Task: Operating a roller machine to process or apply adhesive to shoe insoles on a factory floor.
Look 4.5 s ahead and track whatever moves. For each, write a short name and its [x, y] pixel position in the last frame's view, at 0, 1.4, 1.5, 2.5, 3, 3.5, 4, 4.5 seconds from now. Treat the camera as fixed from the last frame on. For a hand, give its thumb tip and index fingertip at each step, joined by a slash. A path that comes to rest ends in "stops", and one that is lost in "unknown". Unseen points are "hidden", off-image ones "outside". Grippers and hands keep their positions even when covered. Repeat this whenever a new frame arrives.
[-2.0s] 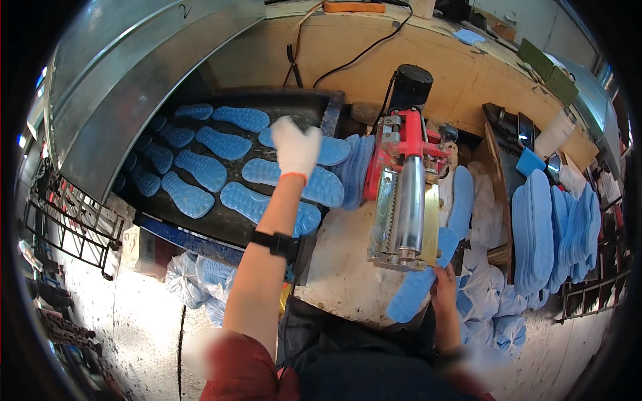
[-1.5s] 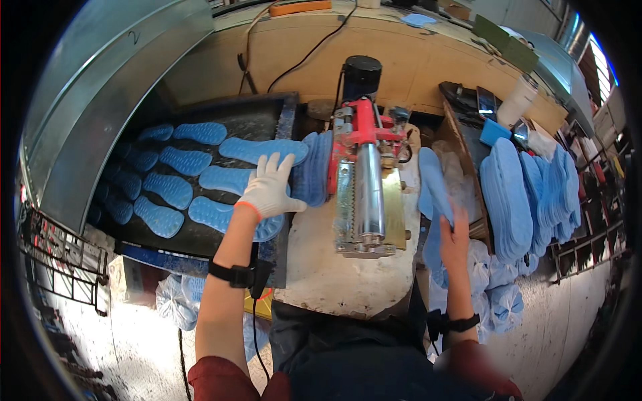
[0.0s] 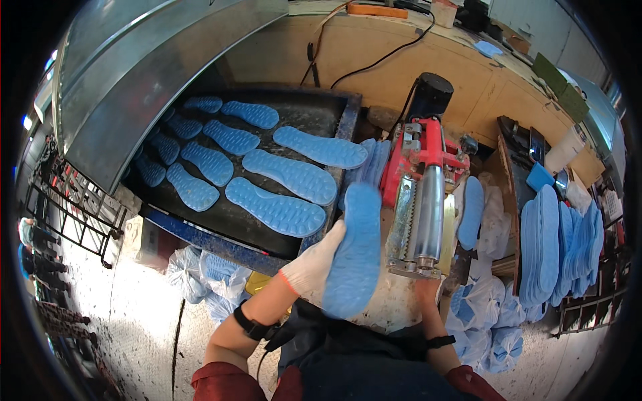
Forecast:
blue insole: [356, 251] [320, 111] [312, 114] stops
stack of blue insoles: [540, 244] [540, 244] [540, 244] [540, 244] [540, 244] [540, 244] [532, 242] [520, 242]
plastic bag of insoles: hidden hidden hidden [435, 355] [428, 352] [452, 357] stops
left hand: [341, 224]/[356, 226] [354, 159]/[351, 119] [356, 158]/[351, 120] [411, 301]/[400, 295] [415, 315]/[416, 312] [472, 273]/[465, 257] [536, 221]/[526, 234] [535, 226]/[533, 233]
right hand: [417, 270]/[421, 263] [428, 276]/[433, 265] [430, 281]/[435, 269] [417, 348]/[417, 341] [432, 363]/[435, 368] [479, 354]/[477, 351] [554, 222]/[540, 226] [549, 218]/[526, 219]

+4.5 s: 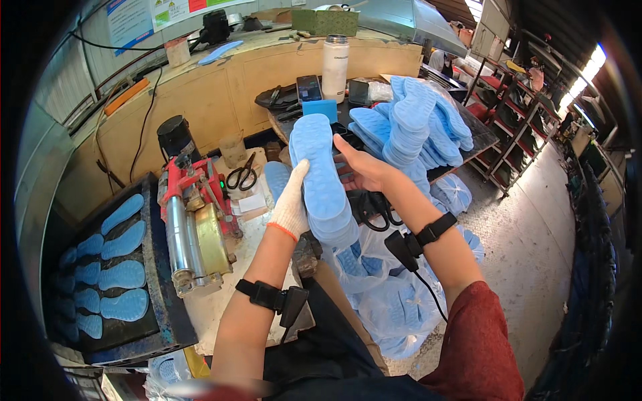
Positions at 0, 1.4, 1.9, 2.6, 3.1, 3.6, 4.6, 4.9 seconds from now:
stack of blue insoles: [323, 180] [290, 315] [285, 314] [273, 310] [262, 310] [214, 319] [220, 320] [205, 314]
stack of blue insoles: [409, 122] [409, 122] [409, 122] [409, 122] [409, 122] [409, 122] [413, 99] [313, 271]
left hand: [307, 159]/[328, 163] [277, 333]/[257, 306] [283, 332]/[248, 300] [260, 321]/[246, 298] [249, 320]/[235, 300] [207, 311]/[176, 288] [210, 308]/[191, 287] [226, 319]/[214, 297]
right hand: [332, 137]/[324, 157] [306, 294]/[287, 295] [301, 296]/[283, 298] [283, 311]/[273, 298] [266, 322]/[258, 301] [387, 214]/[367, 193] [444, 95]/[428, 90] [334, 272]/[320, 238]

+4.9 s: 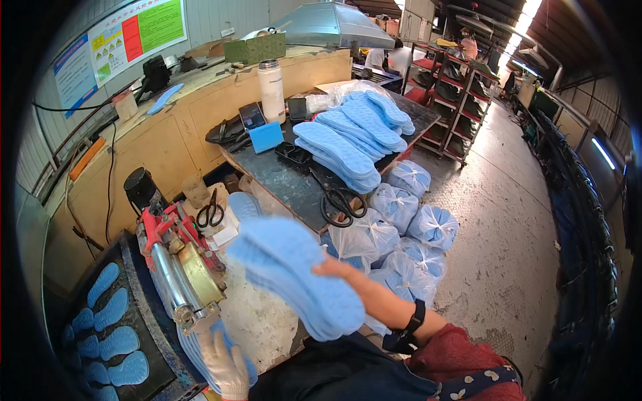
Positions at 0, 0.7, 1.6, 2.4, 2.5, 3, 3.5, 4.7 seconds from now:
stack of blue insoles: [296, 276] [270, 306] stops
blue insole: hidden hidden hidden hidden hidden [371, 120] [366, 128] [214, 371]
left hand: [234, 348]/[216, 330] [244, 313]/[240, 303] [249, 326]/[230, 312] [253, 327]/[239, 313] [249, 323]/[241, 313] [252, 349]/[246, 339] [258, 348]/[257, 340] [200, 376]/[177, 360]
right hand: [313, 269]/[295, 247] [273, 302]/[272, 287] [281, 297]/[276, 287] [266, 305]/[259, 297] [251, 311]/[251, 296] [385, 103]/[384, 97] [361, 125]/[371, 112] [260, 301]/[259, 293]

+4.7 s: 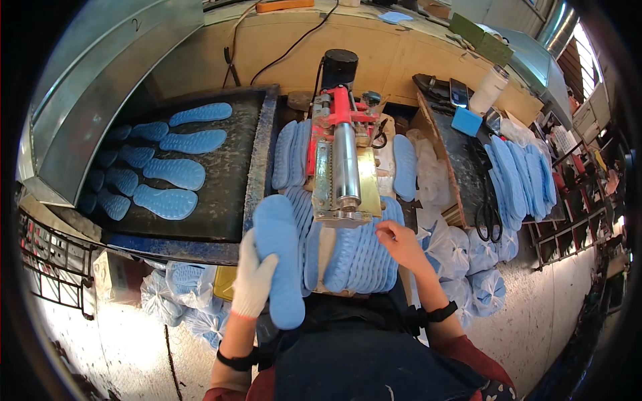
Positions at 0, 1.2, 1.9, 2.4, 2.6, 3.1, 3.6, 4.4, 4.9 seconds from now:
stack of blue insoles: [303, 226] [302, 258] [292, 240] [297, 242] stops
blue insole: [280, 261] [287, 249] hidden hidden hidden hidden hidden hidden hidden
blue insole: hidden hidden hidden hidden hidden [394, 242] [371, 255] [351, 177] [349, 169]
left hand: [272, 258]/[259, 229] [305, 206]/[286, 190] [326, 227]/[321, 203] [322, 233]/[321, 213] [322, 233]/[321, 212] [324, 231]/[320, 209] [317, 234]/[315, 214] [302, 146]/[306, 116] [318, 173]/[314, 148]
right hand: [376, 237]/[377, 229] [326, 248]/[331, 234] [350, 231]/[347, 215] [347, 224]/[347, 215] [348, 218]/[349, 211] [409, 219]/[408, 200] [391, 246]/[372, 224] [406, 197]/[406, 191] [331, 231]/[338, 218]

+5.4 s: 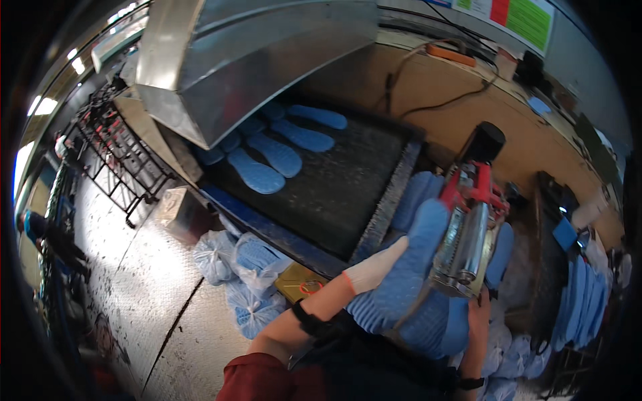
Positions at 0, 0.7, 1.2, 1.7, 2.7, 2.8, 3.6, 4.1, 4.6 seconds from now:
blue insole: [413, 261] [334, 209] [305, 198] stops
blue insole: [456, 323] [488, 288] [495, 252] [475, 251] [366, 195] [361, 189] [318, 164] stops
blue insole: hidden hidden hidden hidden hidden hidden [476, 302] [490, 258] [482, 254]
left hand: [405, 244]/[415, 247] [308, 192]/[321, 195] [424, 212]/[424, 185] [452, 211]/[452, 189] [342, 181]/[369, 181] [338, 172]/[361, 171] [340, 239]/[333, 189] [375, 234]/[367, 190] [459, 227]/[464, 193]
right hand: [469, 300]/[475, 287] [486, 309]/[489, 304] [497, 272]/[502, 253] [458, 297]/[464, 293] [465, 296]/[463, 289] [465, 296]/[463, 289] [461, 299]/[461, 289] [497, 286]/[506, 269] [488, 299]/[485, 299]

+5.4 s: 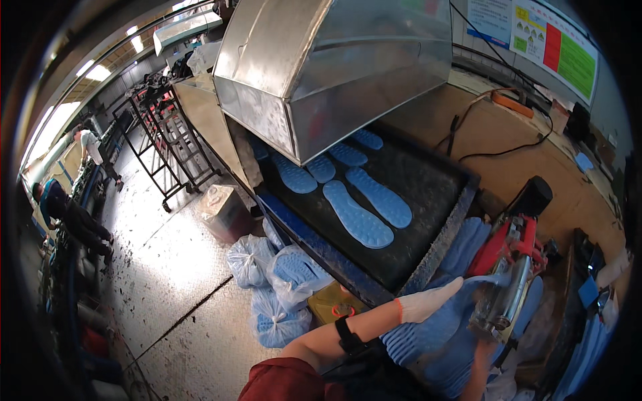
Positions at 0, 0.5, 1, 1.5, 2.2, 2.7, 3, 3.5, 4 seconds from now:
blue insole: [456, 306] [424, 219] [397, 177] [383, 173] stops
blue insole: hidden hidden hidden [523, 321] [512, 296] [464, 299] [436, 315] [402, 158] [413, 157]
left hand: [454, 291]/[457, 289] [407, 189]/[421, 192] [398, 156]/[388, 161] [433, 233]/[432, 215] [493, 235]/[497, 227] [462, 271]/[473, 272] [443, 279]/[457, 296] [387, 140]/[394, 147] [417, 146]/[416, 142]
right hand: [479, 334]/[488, 325] [468, 360]/[490, 343] [491, 366]/[499, 354] [526, 343]/[534, 323] [495, 343]/[500, 339] [463, 344]/[471, 340] [465, 346]/[473, 337] [463, 348]/[477, 334] [494, 348]/[501, 337]

